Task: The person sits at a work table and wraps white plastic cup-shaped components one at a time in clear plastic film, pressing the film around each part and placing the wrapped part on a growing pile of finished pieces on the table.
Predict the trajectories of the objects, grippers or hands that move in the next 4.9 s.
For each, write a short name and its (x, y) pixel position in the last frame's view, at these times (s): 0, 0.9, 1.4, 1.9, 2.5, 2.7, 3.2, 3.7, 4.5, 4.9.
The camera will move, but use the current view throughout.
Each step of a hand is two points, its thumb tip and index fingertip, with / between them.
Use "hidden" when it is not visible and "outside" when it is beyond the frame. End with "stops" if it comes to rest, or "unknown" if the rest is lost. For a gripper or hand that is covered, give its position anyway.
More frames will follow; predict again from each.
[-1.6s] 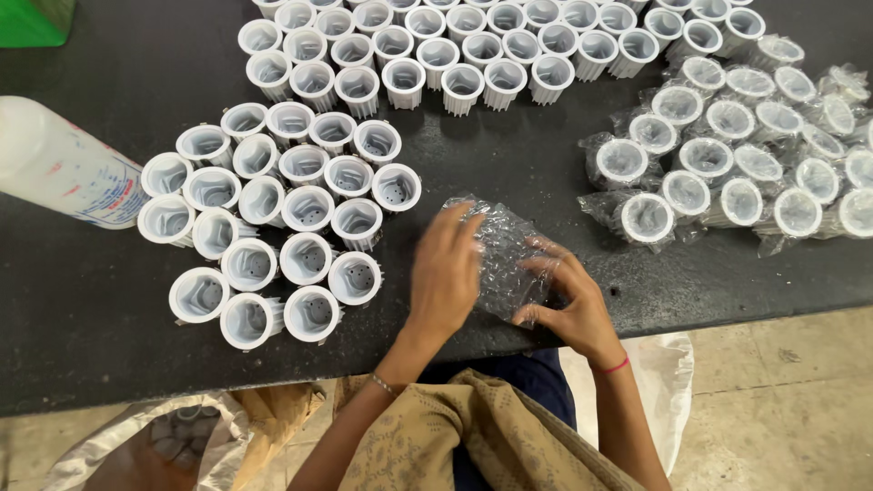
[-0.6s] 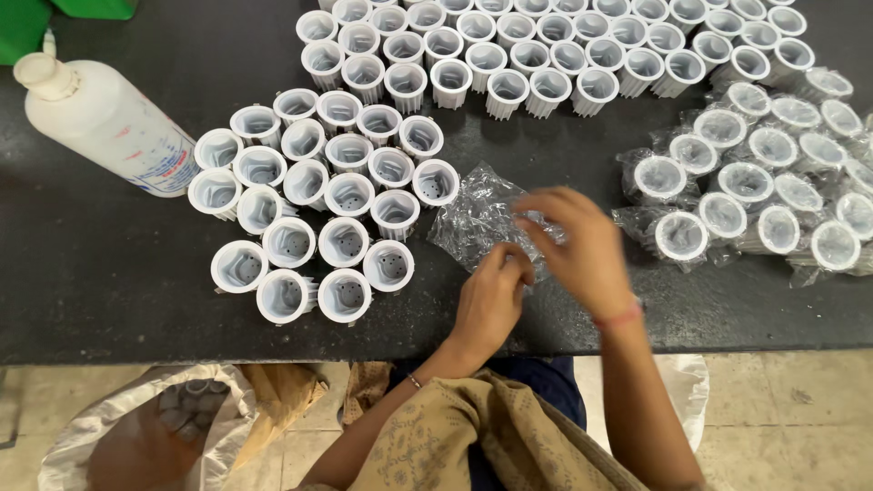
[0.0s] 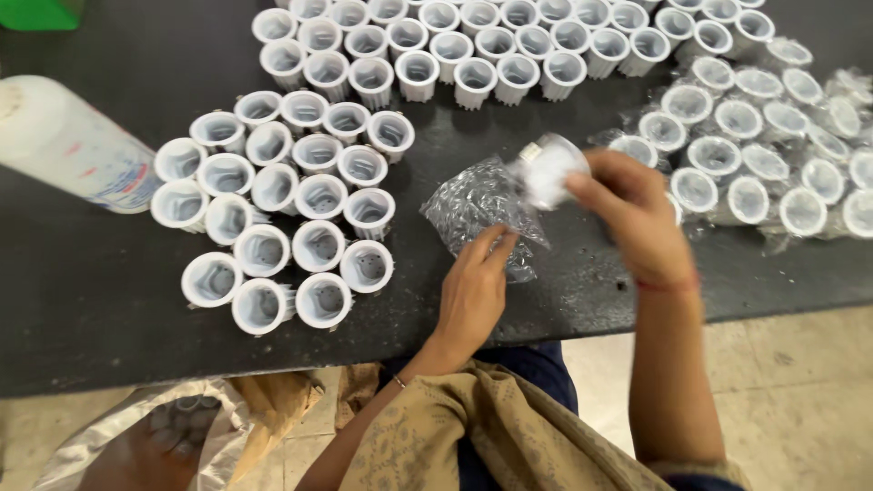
white ribbed plastic cup: (551, 172) (522, 245) (508, 253) (507, 262) (531, 271) (516, 263) (474, 239) (499, 264) (482, 247) (473, 251)
clear plastic film bag: (480, 211) (498, 228) (481, 226) (524, 262) (541, 277) (535, 274) (506, 238) (504, 262) (474, 244) (461, 249)
left hand: (499, 270)/(514, 234) (559, 320)/(584, 274) (539, 326)/(568, 259) (557, 342)/(576, 299) (493, 268)/(487, 257) (499, 253)/(490, 253) (457, 227)/(471, 212) (502, 270)/(496, 235) (483, 253)/(482, 225) (476, 248)/(471, 230)
right hand: (573, 185)/(571, 186) (543, 265)/(539, 269) (550, 272)/(530, 270) (525, 270)/(532, 257) (535, 291)/(554, 284) (526, 285)/(544, 275) (595, 308)/(658, 215) (533, 263)/(528, 241) (488, 290)/(509, 251) (494, 274)/(500, 247)

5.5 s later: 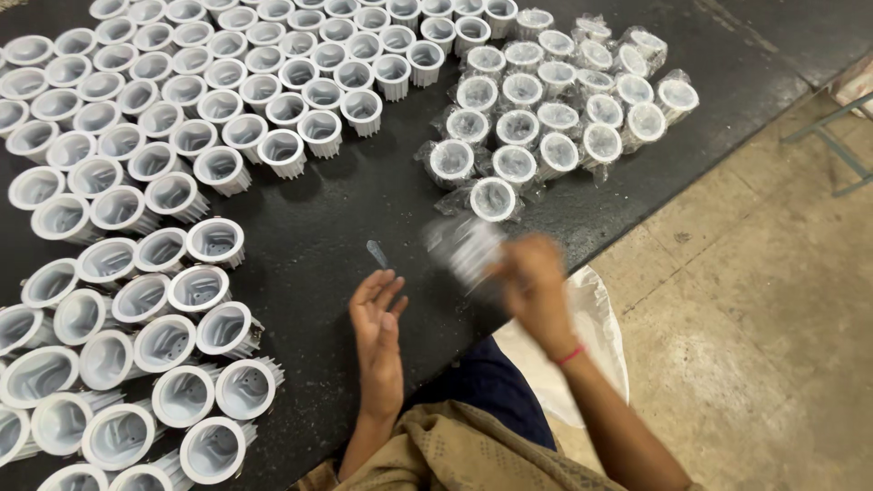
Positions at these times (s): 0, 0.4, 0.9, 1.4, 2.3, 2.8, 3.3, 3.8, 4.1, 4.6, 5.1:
white ribbed plastic cup: (473, 252) (593, 185) (595, 179) (611, 176) stops
clear plastic film bag: (465, 248) (586, 187) (587, 180) (607, 181) stops
clear plastic film bag: hidden hidden hidden hidden hidden (619, 290) (380, 280) (386, 286) (397, 283) (410, 293) (392, 284)
left hand: (387, 313)/(381, 274) (381, 313)/(376, 279) (453, 309)/(436, 276) (523, 319)/(502, 265) (517, 302)/(503, 260) (551, 316)/(511, 272) (337, 302)/(330, 301) (347, 306)/(344, 305) (339, 305)/(346, 301) (359, 297)/(355, 292) (333, 305)/(339, 284)
right hand: (502, 269)/(498, 253) (603, 200)/(597, 190) (597, 203)/(604, 184) (537, 332)/(536, 335) (553, 303)/(553, 293) (655, 312)/(667, 291) (450, 252)/(452, 241) (426, 307)/(413, 255) (440, 298)/(420, 264) (395, 354)/(363, 277) (433, 339)/(410, 260)

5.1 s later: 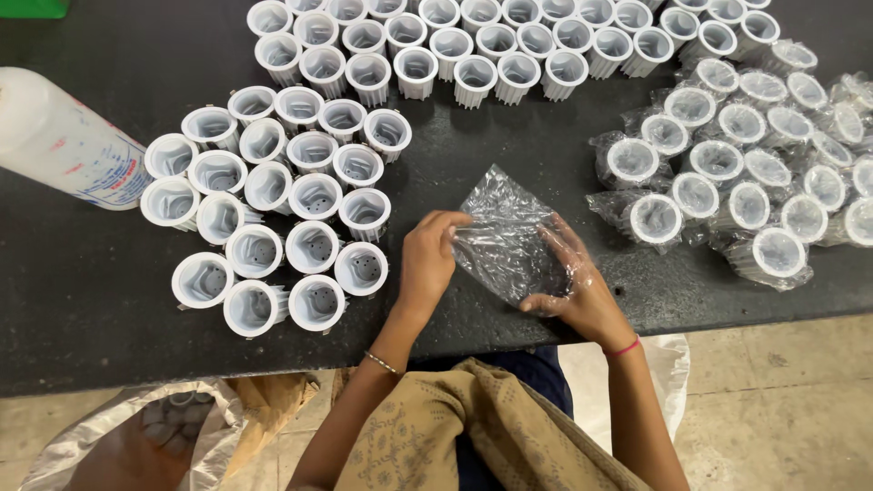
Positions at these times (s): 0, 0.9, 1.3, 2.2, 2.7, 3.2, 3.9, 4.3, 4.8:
white ribbed plastic cup: (364, 211) (364, 211) (364, 211) (437, 209) (553, 252) (505, 235) (515, 236) (517, 240) (487, 225)
clear plastic film bag: (510, 241) (495, 208) (482, 201) (474, 173) (475, 202) (473, 209) (502, 238) (525, 252) (524, 237)
left hand: (449, 233)/(464, 217) (460, 222)/(453, 187) (529, 248)/(525, 203) (521, 240)/(521, 218) (529, 235)/(529, 207) (553, 259)/(552, 219) (578, 316)/(585, 282) (506, 226)/(497, 214) (477, 225)/(482, 206)
right hand: (521, 311)/(539, 229) (522, 271)/(534, 227) (543, 280)/(542, 248) (448, 233)/(450, 215) (582, 251)/(571, 257) (549, 252)/(527, 234) (555, 266)/(538, 255) (533, 265)/(530, 256) (599, 291)/(637, 229)

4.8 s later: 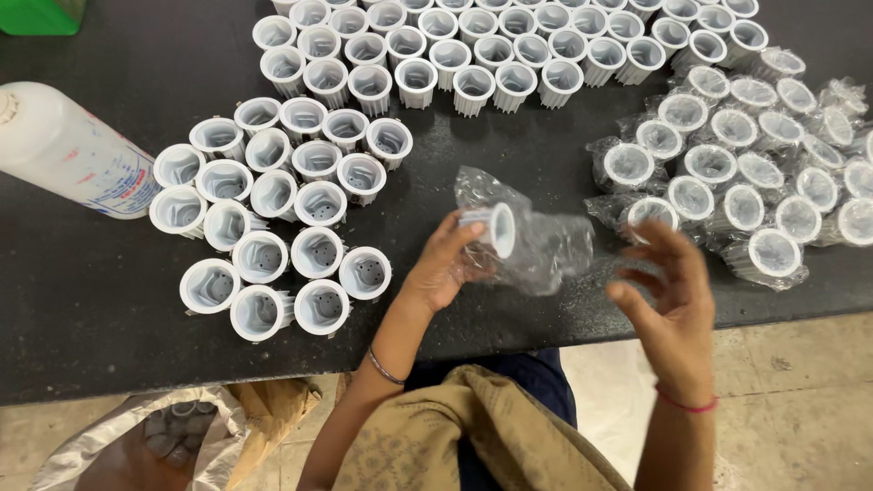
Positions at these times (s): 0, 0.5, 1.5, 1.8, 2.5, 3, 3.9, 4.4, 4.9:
white ribbed plastic cup: (488, 229) (513, 261) (500, 247) (579, 207) outside hidden hidden hidden (796, 132)
clear plastic film bag: (525, 239) (529, 255) (490, 237) (571, 202) outside hidden hidden hidden (794, 135)
clear plastic film bag: hidden hidden hidden hidden hidden hidden hidden (729, 391) (492, 249)
left hand: (479, 228)/(483, 209) (509, 273)/(513, 233) (500, 267)/(492, 228) (523, 271)/(511, 220) (512, 281)/(508, 249) (642, 341)/(654, 299) (640, 331)/(671, 318) (668, 359)/(674, 318) (453, 227)/(460, 223)
right hand: (600, 289)/(635, 229) (549, 256)/(563, 222) (517, 283)/(508, 252) (599, 244)/(601, 215) outside (582, 386)/(582, 374) (603, 345)/(609, 342) (756, 417)/(770, 405) (532, 277)/(535, 264)

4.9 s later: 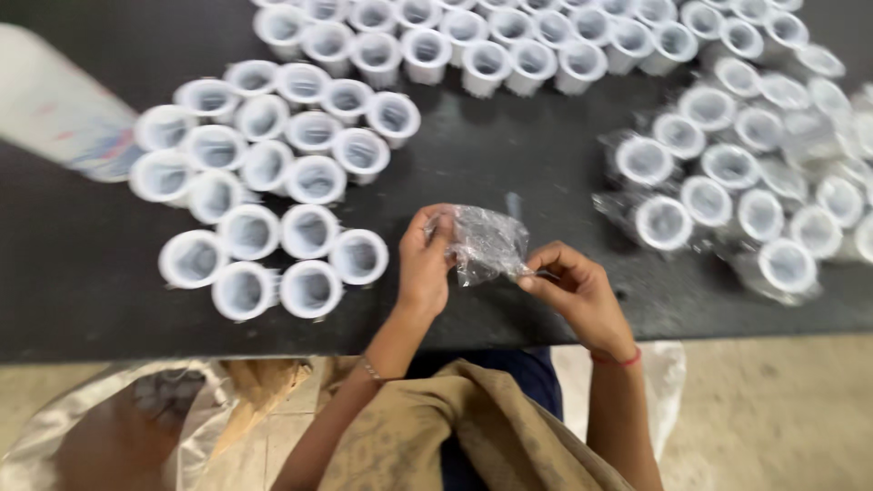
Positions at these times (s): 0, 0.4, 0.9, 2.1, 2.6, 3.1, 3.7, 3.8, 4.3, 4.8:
white ribbed plastic cup: (359, 256) (359, 256) (359, 256) (359, 256) (359, 256) (359, 256) (359, 256) (359, 256) (539, 246) (547, 259)
clear plastic film bag: (487, 244) (495, 245) (507, 228) (523, 254) (496, 227) (498, 228) (469, 202) (471, 206) (459, 199) (467, 213)
left hand: (448, 217)/(456, 214) (461, 213)/(452, 206) (467, 218)/(482, 223) (467, 223)/(460, 191) (420, 222)/(429, 190) (441, 208)/(431, 182) (509, 263)/(513, 247) (512, 264)/(515, 247) (502, 258)/(499, 249) (531, 261)/(538, 246)
right hand: (527, 276)/(531, 263) (540, 242)/(539, 231) (588, 228)/(572, 242) (519, 278)/(508, 244) (518, 296)/(549, 221) (519, 299)/(548, 218) (462, 285)/(448, 261) (400, 295)/(377, 277) (563, 268)/(554, 262) (566, 277)/(555, 274)

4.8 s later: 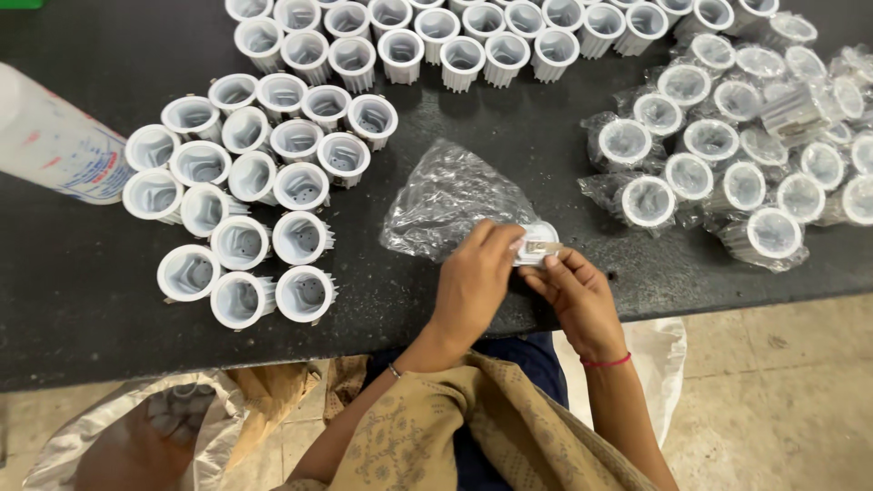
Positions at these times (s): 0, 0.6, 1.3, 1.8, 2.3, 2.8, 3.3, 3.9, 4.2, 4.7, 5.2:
white ribbed plastic cup: (536, 245) (527, 240) (494, 247) (481, 253) (489, 254) (452, 234) (463, 252) (470, 258) (484, 262) stops
clear plastic film bag: (450, 205) (446, 215) (453, 238) (497, 257) (512, 261) (489, 240) (485, 254) (499, 249) (503, 259) stops
left hand: (515, 247)/(521, 232) (508, 246)/(505, 239) (523, 276)/(523, 266) (443, 216)/(426, 194) (474, 247)/(483, 223) (420, 221)/(455, 215) (476, 267)/(460, 229) (494, 282)/(470, 238) (484, 278)/(478, 246) (489, 288)/(478, 251) (493, 288)/(473, 241)
right hand: (554, 261)/(543, 259) (546, 250)/(535, 250) (521, 269)/(511, 261) (502, 257)/(500, 259) (503, 258)/(504, 270) (533, 316)/(594, 209) (485, 292)/(511, 214) (538, 253)/(544, 247) (536, 255)/(542, 245) stops

